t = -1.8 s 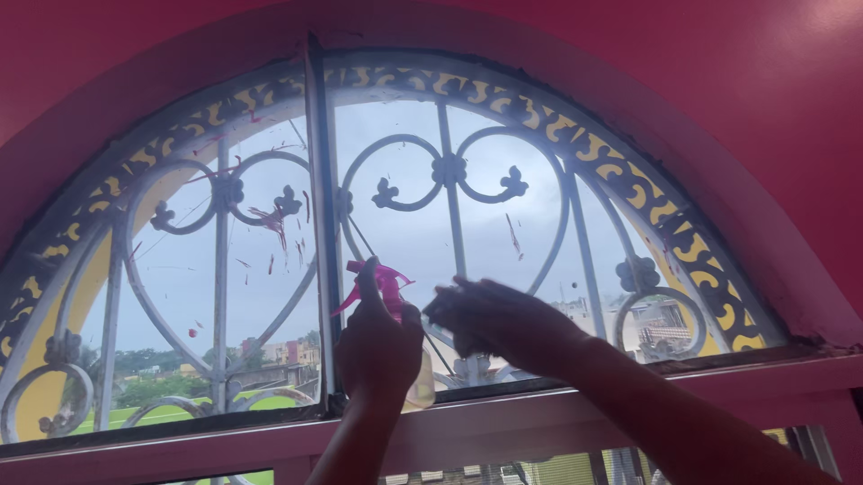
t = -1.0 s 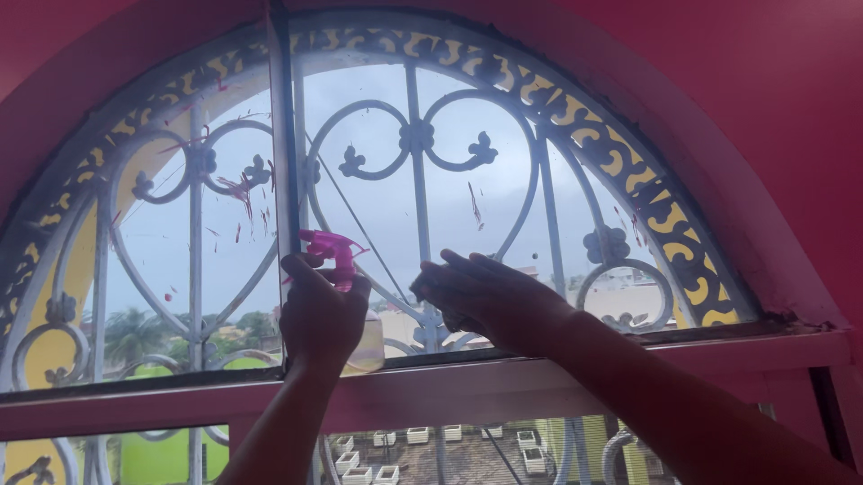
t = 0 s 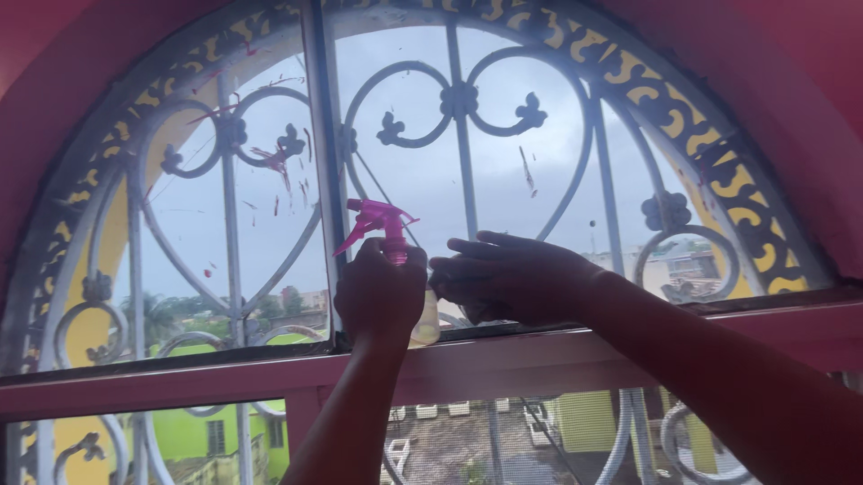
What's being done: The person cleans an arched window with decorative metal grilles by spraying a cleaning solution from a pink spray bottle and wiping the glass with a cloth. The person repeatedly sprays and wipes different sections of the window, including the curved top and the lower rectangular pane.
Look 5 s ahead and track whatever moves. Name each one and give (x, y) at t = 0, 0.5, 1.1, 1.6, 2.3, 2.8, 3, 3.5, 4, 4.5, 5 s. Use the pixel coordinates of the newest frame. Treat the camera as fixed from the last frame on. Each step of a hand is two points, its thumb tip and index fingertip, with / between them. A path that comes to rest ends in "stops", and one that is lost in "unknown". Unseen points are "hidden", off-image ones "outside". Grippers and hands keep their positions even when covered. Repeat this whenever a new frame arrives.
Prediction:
dark cleaning cloth: (469, 292) (557, 238) (532, 149) (508, 243) (534, 135) (483, 226) (525, 225) (556, 150) (456, 219) (517, 140) (594, 154)
right hand: (482, 307)/(439, 284) (556, 263)/(532, 220) (511, 172)/(512, 130) (511, 271)/(476, 230) (517, 157)/(521, 157) (474, 251)/(454, 214) (527, 260)/(498, 224) (546, 165)/(544, 154) (443, 243)/(429, 210) (510, 170)/(496, 128) (577, 164)/(581, 121)

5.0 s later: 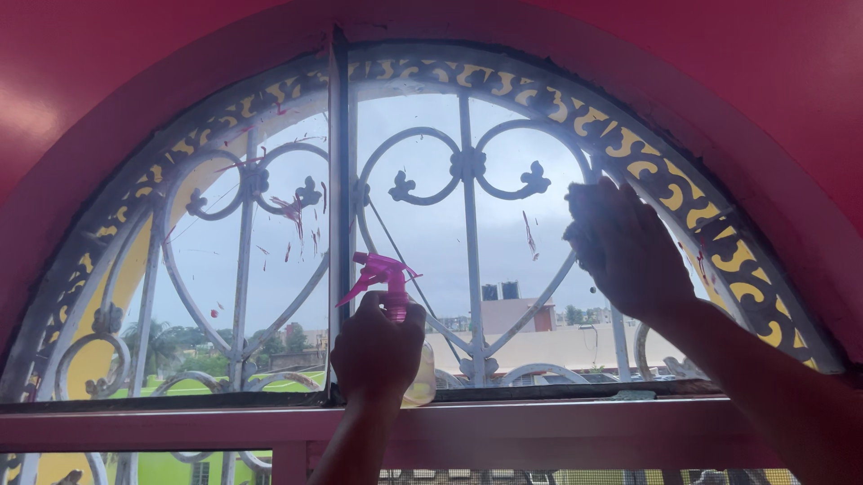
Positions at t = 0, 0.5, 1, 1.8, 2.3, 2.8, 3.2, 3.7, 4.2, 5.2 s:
pink spray bottle: (399, 330) (397, 330) (396, 332) (403, 332) (433, 328) stops
dark cleaning cloth: (589, 226) (536, 249) (592, 206) (629, 273) (616, 269) (598, 199) (686, 208) (661, 257) (712, 217) (592, 334)
left hand: (410, 304)/(389, 310) (410, 306)/(387, 310) (411, 308)/(388, 308) (420, 313)/(397, 305) (455, 309)/(429, 302) (457, 312)/(426, 306) stops
right hand: (573, 234)/(577, 195) (525, 271)/(519, 228) (582, 228)/(583, 222) (615, 292)/(611, 256) (607, 296)/(601, 252) (595, 220)/(582, 189) (700, 224)/(672, 197) (679, 274)/(639, 250) (708, 242)/(688, 205) (588, 369)/(567, 318)

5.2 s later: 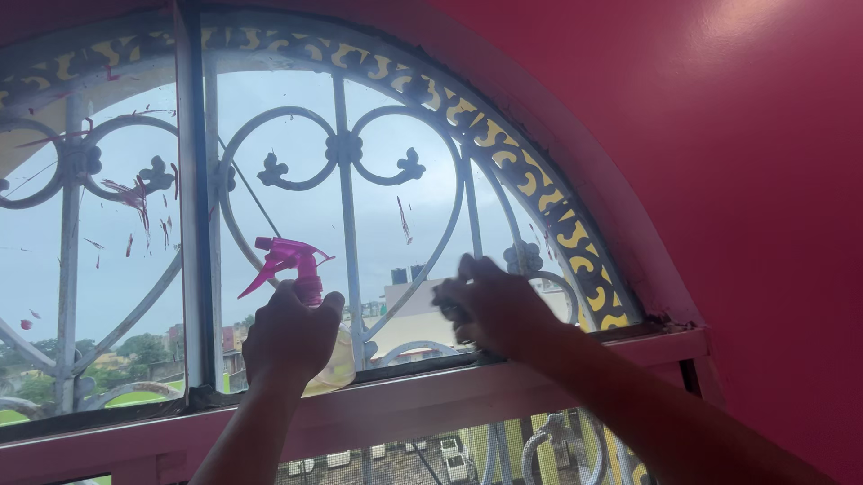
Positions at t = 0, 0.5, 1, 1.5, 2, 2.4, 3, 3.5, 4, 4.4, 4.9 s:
dark cleaning cloth: (461, 307) (524, 297) (588, 260) (529, 188) (413, 203) (431, 275) (513, 187) (441, 168) (382, 278) (449, 311) (384, 301)
right hand: (459, 339)/(440, 294) (528, 330)/(504, 289) (583, 262)/(580, 241) (533, 188)/(524, 184) (402, 206)/(391, 200) (438, 298)/(409, 287) (517, 195)/(503, 177) (442, 178)/(421, 157) (391, 298)/(365, 293) (464, 324)/(432, 325) (378, 336)/(358, 326)

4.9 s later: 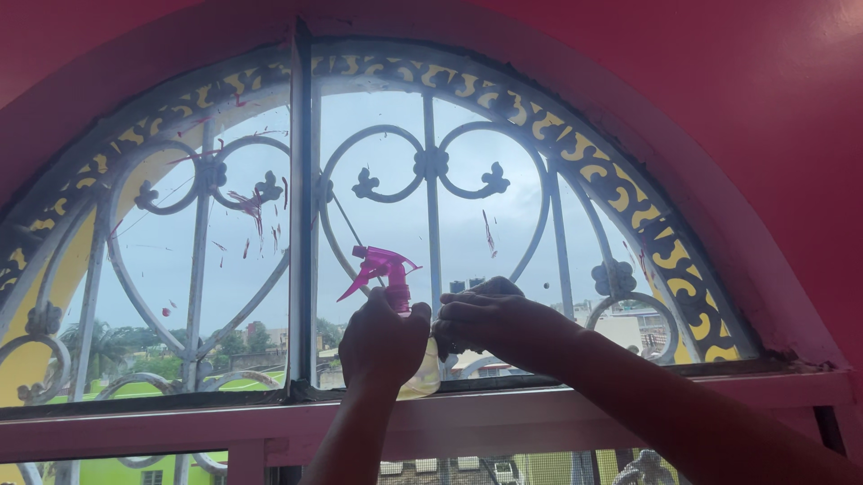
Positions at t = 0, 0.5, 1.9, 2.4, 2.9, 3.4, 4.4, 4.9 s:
dark cleaning cloth: (469, 313) (552, 331) (643, 288) (541, 341) (664, 325) (648, 232) (514, 249) (557, 235)
right hand: (461, 348)/(443, 336) (557, 345)/(531, 343) (655, 310)/(636, 272) (543, 351)/(524, 343) (673, 331)/(657, 303) (661, 253)/(650, 216) (532, 275)/(498, 261) (562, 249)/(539, 226)

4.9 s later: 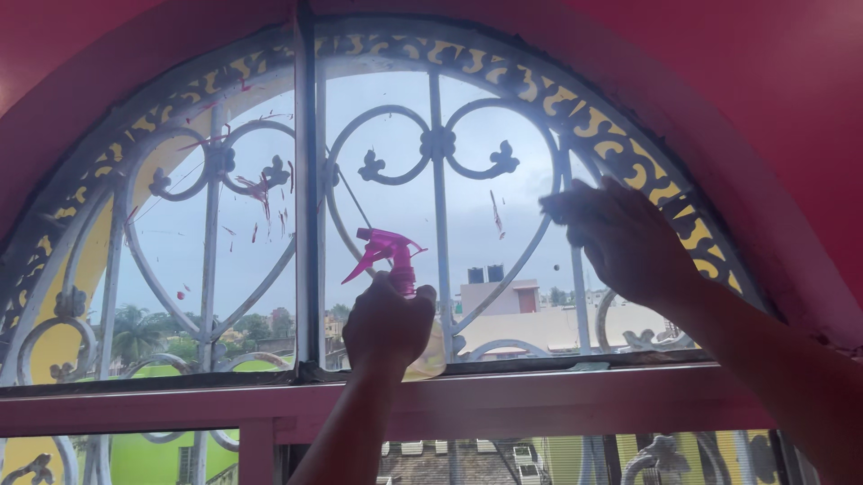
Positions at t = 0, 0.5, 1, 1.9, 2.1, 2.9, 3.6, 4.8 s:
dark cleaning cloth: (570, 216) (498, 210) (443, 251) (611, 188) (586, 187) (453, 252) (558, 183) (531, 274)
right hand: (576, 231)/(551, 207) (511, 226)/(479, 202) (463, 265)/(427, 255) (608, 208)/(611, 164) (580, 199)/(584, 157) (468, 265)/(434, 248) (557, 203)/(546, 173) (529, 306)/(507, 275)

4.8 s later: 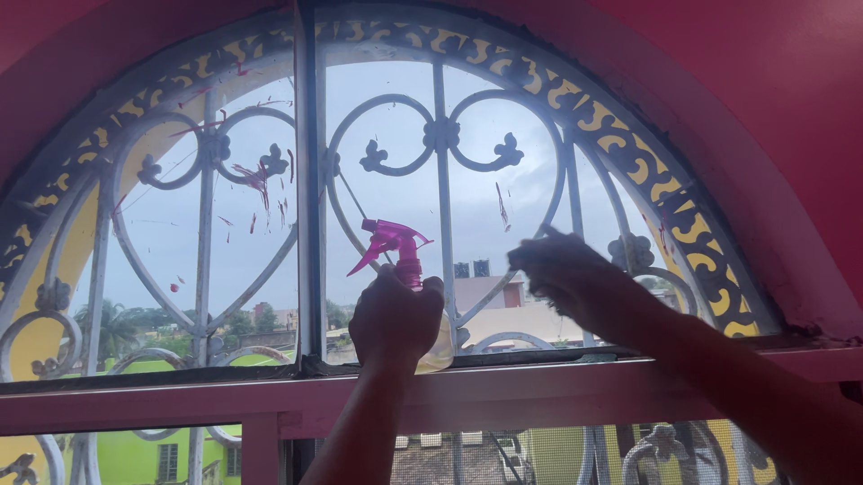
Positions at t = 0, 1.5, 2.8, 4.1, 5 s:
dark cleaning cloth: (539, 265) (592, 227) (602, 297) (728, 405) (666, 433)
sliding mesh screen panel: (539, 454) (539, 454) (539, 454) (539, 454) outside
left hand: (430, 281)/(406, 284) (431, 282)/(406, 285) (419, 296)/(374, 297) (726, 398)/(702, 381) (662, 425)/(639, 405)
right hand: (537, 297)/(516, 266) (588, 244)/(581, 207) (589, 311)/(600, 275) (813, 413)/(814, 433) outside/(780, 410)

